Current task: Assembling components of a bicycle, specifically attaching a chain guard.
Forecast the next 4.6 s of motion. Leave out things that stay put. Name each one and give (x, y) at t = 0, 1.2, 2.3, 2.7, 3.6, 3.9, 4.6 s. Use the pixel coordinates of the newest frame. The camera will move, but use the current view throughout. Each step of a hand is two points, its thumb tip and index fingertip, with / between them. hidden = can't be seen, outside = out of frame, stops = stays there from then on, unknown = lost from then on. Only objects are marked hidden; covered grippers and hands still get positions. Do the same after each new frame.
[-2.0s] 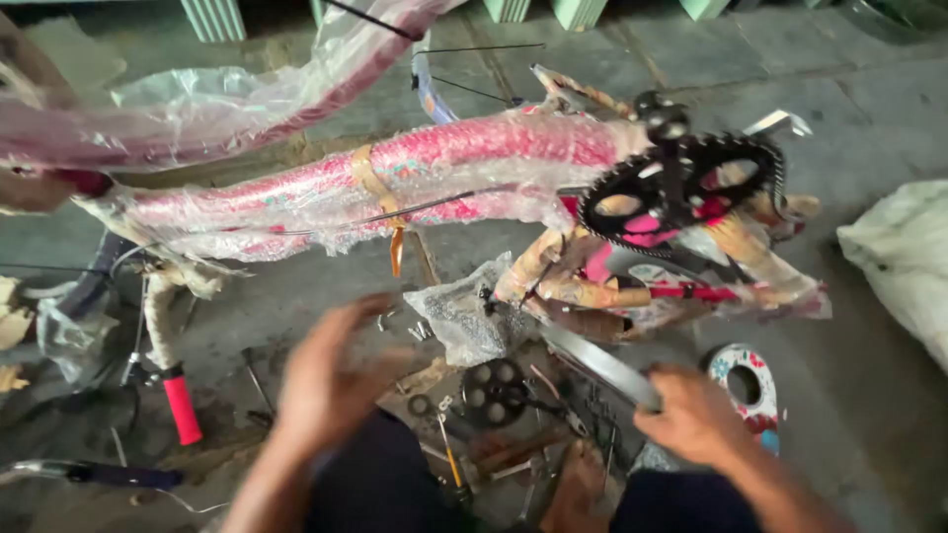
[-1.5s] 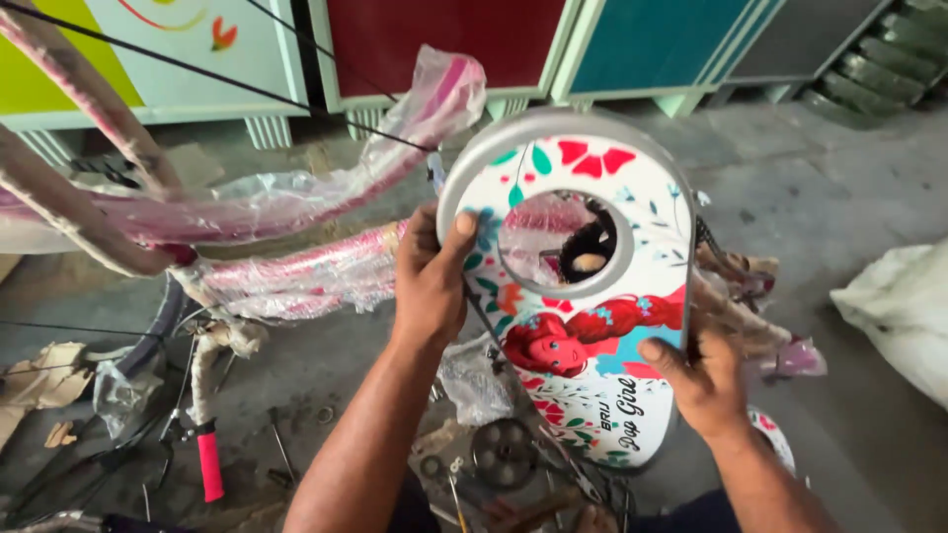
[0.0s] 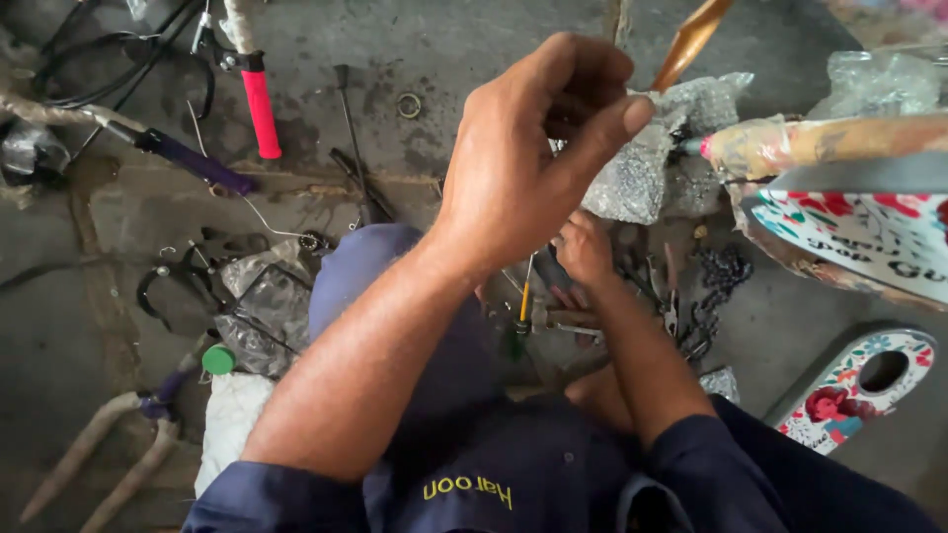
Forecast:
printed chain guard with grey rim: (859, 230) (859, 230) (859, 230) (926, 114) outside outside outside
left hand: (644, 108)/(614, 70) (615, 242)/(620, 230) (659, 281)/(686, 268) outside (796, 65)/(788, 6) (796, 64)/(791, 3) (821, 66)/outside
right hand: (552, 237)/(552, 226) (633, 269)/(638, 274) (669, 275)/(694, 264) outside outside outside outside

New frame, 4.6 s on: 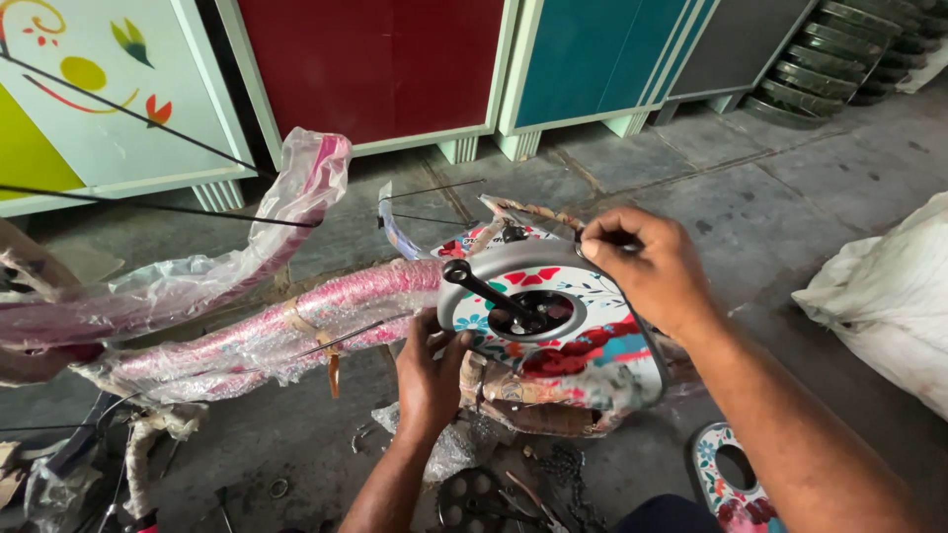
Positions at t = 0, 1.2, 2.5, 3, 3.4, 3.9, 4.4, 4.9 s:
printed chain guard with grey rim: (551, 323) (549, 332) hidden hidden (555, 369) stops

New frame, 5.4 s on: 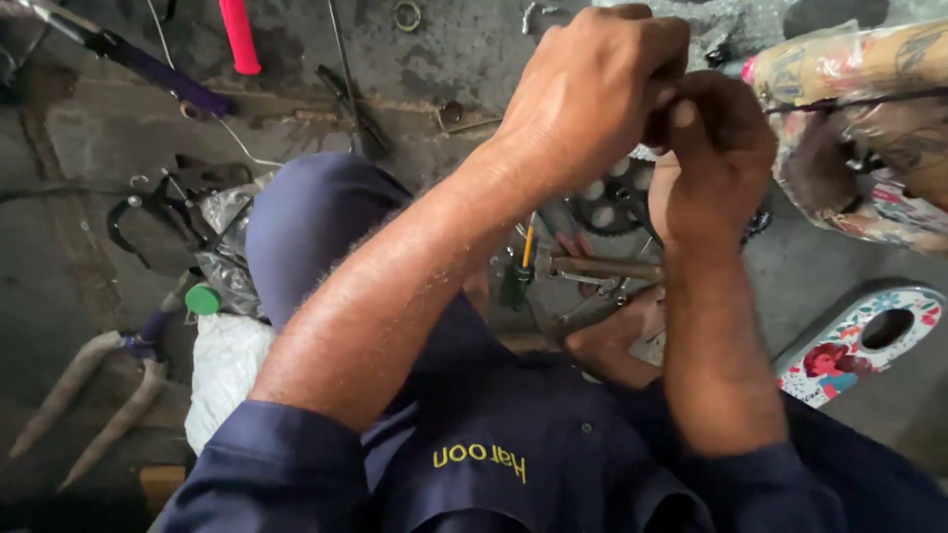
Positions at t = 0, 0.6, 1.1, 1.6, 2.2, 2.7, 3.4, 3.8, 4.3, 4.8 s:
small metal screw: hidden hidden hidden hidden hidden (941, 6) outside outside outside outside
left hand: (667, 76)/(658, 64) (644, 45)/(657, 27) (688, 32)/(686, 31) (694, 141)/(696, 116) (706, 208)/(733, 183) (909, 30)/(947, 16) outside outside outside outside
right hand: (683, 106)/(689, 88) (566, 211)/(560, 200) unknown

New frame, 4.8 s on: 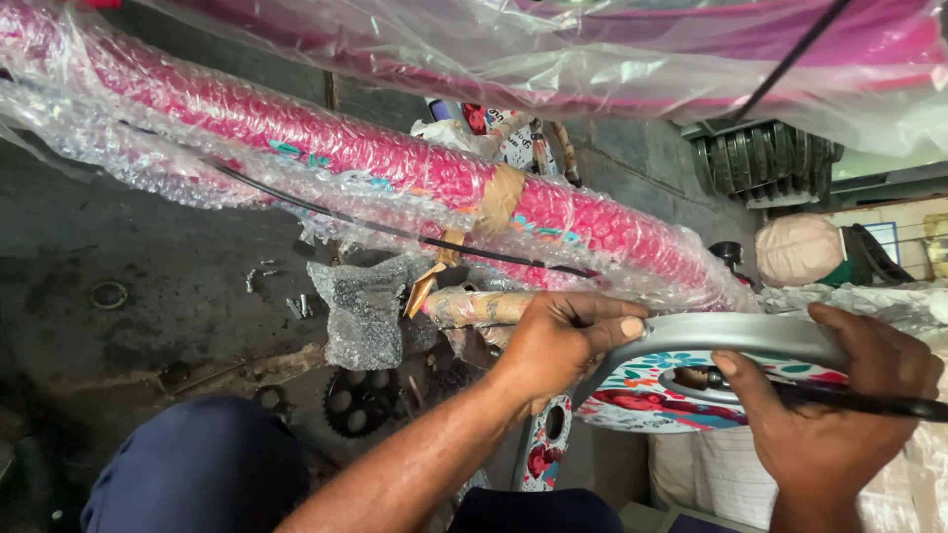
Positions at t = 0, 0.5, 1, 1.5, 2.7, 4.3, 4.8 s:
printed chain guard with grey rim: (711, 370) (709, 358) (700, 355) (694, 351) (688, 344) (636, 323) (636, 323)
left hand: (635, 329)/(641, 317) (647, 335)/(646, 322) (645, 338)/(648, 316) (647, 349)/(658, 325) (645, 334)/(653, 320) unknown
right hand: (721, 354)/(818, 334) (726, 351)/(828, 323) (733, 351)/(832, 317) (732, 348)/(829, 307) (738, 338)/(836, 297) (347, 517)/(335, 507) (523, 470)/(529, 430)

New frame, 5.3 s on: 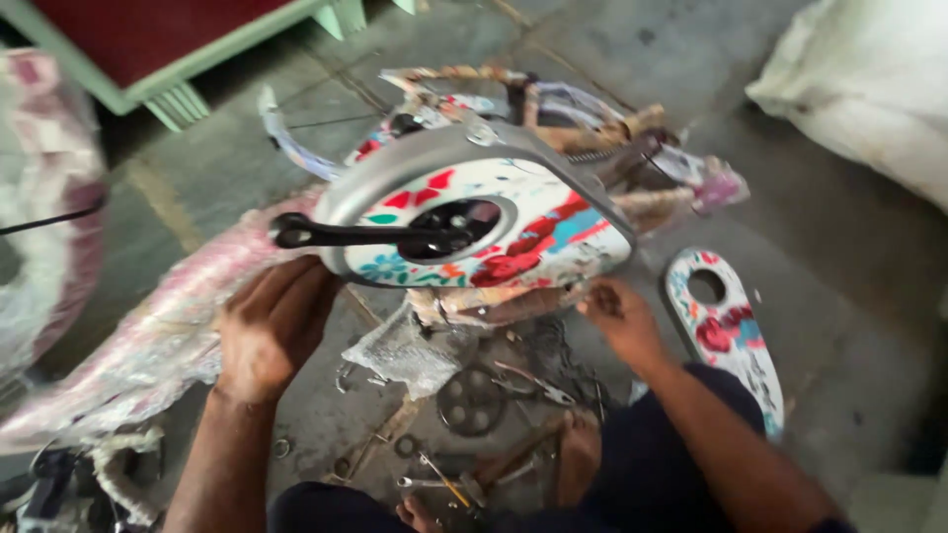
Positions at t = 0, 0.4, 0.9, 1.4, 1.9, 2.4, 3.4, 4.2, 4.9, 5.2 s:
printed chain guard with grey rim: (481, 215) (481, 215) (472, 232) (480, 230) stops
yellow screwdriver with green handle: (455, 490) (455, 490) (455, 490) (455, 490) (458, 481) (436, 380) outside outside outside outside
right hand: (582, 307)/(588, 287) (571, 299)/(576, 281) (471, 136)/(468, 119) unknown

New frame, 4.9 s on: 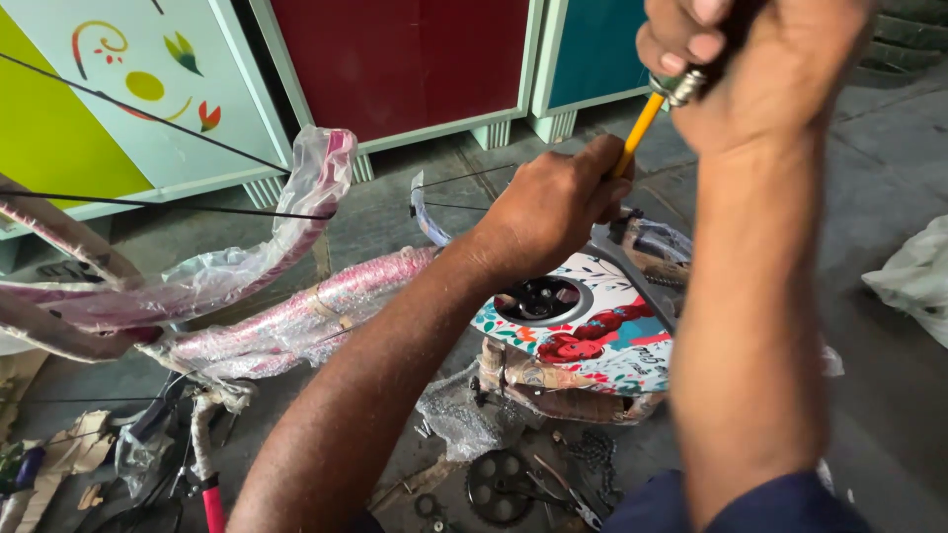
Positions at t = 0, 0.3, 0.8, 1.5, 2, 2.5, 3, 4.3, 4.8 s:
yellow screwdriver with green handle: (652, 111) (681, 107) (672, 121) (676, 102) (682, 115) (504, 283) (421, 361) (403, 321) (409, 327)
left hand: (630, 187)/(623, 173) (633, 201)/(626, 177) (625, 200)/(632, 170) (625, 208)/(630, 177) (620, 207)/(631, 174) (495, 298)/(506, 270) (378, 403)/(368, 355) (359, 347)/(353, 315) (381, 357)/(371, 323)
right hand: outside/(728, 45) outside outside/(786, 3) outside outside unknown

